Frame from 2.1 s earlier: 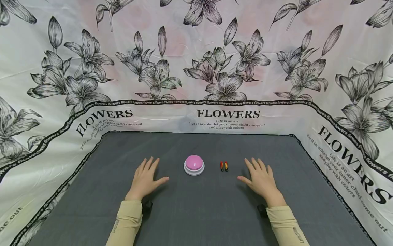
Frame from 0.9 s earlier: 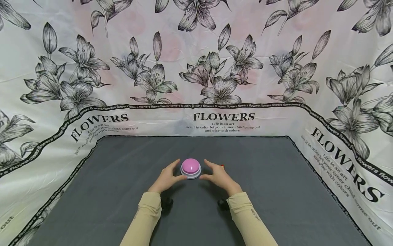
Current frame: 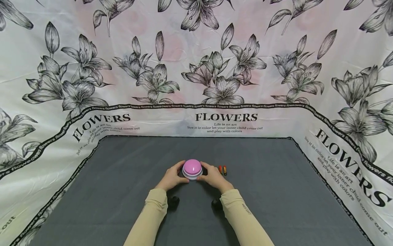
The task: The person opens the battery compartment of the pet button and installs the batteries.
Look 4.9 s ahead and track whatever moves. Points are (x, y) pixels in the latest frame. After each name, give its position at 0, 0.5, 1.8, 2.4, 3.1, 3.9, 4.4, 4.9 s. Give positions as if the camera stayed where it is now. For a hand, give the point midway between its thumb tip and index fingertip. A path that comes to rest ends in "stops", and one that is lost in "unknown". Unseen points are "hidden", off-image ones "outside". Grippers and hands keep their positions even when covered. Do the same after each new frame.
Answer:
left hand: (191, 170) (190, 169) (188, 160) (194, 167) (194, 173) stops
right hand: (201, 169) (201, 167) (202, 162) (201, 167) (201, 172) (198, 175) (197, 179) (197, 180)

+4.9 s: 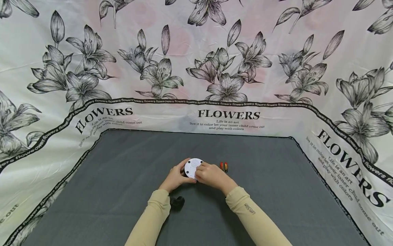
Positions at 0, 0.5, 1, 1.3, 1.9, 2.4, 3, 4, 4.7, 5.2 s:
white plastic battery cover: hidden hidden (194, 171) (194, 171) (194, 171) (199, 172) (216, 167) (254, 170) stops
right hand: (199, 176) (200, 176) (199, 175) (198, 174) (199, 174) (199, 175) (219, 169) (256, 171) (258, 171) (251, 167)

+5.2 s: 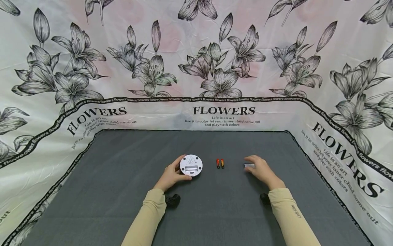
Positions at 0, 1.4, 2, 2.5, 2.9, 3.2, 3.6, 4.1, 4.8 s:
red and black battery: (222, 163) (221, 163) (222, 163) (224, 162) (223, 163) (224, 160) (217, 159) (204, 161) (193, 167)
right hand: (247, 163) (224, 164) (225, 164) (226, 165) (228, 164) (228, 162) (219, 160) (207, 162) (198, 166)

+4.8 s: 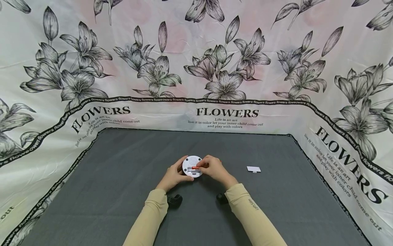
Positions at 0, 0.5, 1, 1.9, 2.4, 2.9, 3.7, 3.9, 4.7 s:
right hand: (201, 167) (198, 169) (197, 168) (203, 166) (203, 168) (202, 167) (203, 168) (204, 168) (219, 160)

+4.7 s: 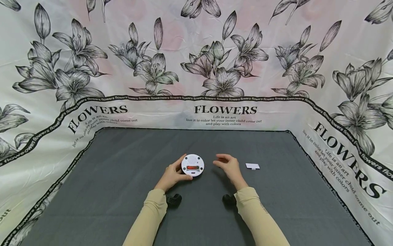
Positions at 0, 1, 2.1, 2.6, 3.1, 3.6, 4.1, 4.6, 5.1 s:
red and black battery: hidden (219, 162) (218, 161) (216, 159) (208, 157) (195, 159) (195, 160) (192, 163) (190, 166)
right hand: (218, 158) (221, 163) (222, 161) (218, 160) (211, 159) (197, 160) (195, 159) (194, 163) (192, 167)

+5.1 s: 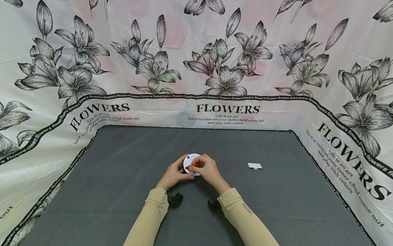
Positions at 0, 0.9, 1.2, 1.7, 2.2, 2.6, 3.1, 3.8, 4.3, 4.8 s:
right hand: (194, 167) (196, 169) (196, 168) (192, 167) (193, 169) (194, 169) (194, 167) (220, 159) (244, 160) (255, 164)

